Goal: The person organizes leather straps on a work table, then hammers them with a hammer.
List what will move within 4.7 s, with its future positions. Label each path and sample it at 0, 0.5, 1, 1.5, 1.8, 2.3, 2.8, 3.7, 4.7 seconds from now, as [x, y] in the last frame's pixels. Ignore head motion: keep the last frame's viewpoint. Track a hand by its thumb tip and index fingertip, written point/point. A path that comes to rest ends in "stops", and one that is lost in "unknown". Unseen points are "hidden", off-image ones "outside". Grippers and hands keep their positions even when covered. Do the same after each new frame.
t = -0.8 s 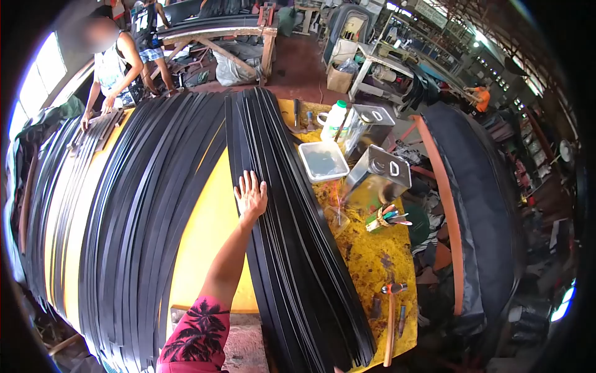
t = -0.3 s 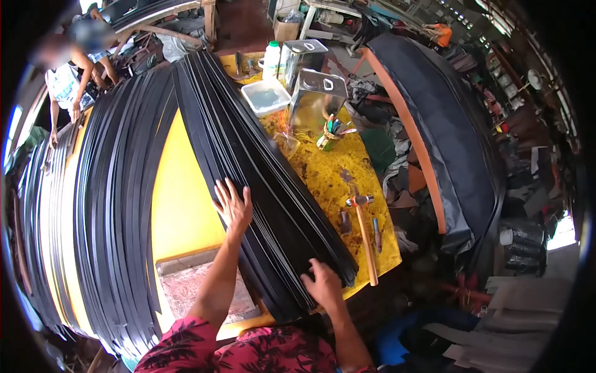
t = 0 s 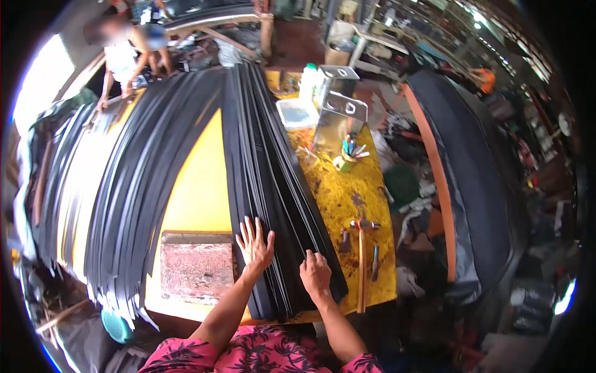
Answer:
bundle of long black leather straps: [268, 186] [279, 189] [271, 188] [268, 188] [274, 189] [277, 191] [278, 192] [269, 203] [234, 189]
left hand: [272, 233]/[255, 219] [277, 255]/[263, 241] [290, 245]/[278, 235] [305, 255]/[303, 256] [307, 252]/[302, 251] [297, 250]/[289, 245] [299, 257]/[290, 245] [280, 313]/[262, 298] [279, 318]/[281, 301]
right hand: [305, 261]/[310, 251] [298, 267]/[304, 256] [308, 252]/[316, 239] [308, 248]/[330, 219] [309, 245]/[330, 220] [308, 250]/[328, 227] [302, 250]/[307, 229] [307, 272]/[314, 251] [286, 309]/[296, 294]

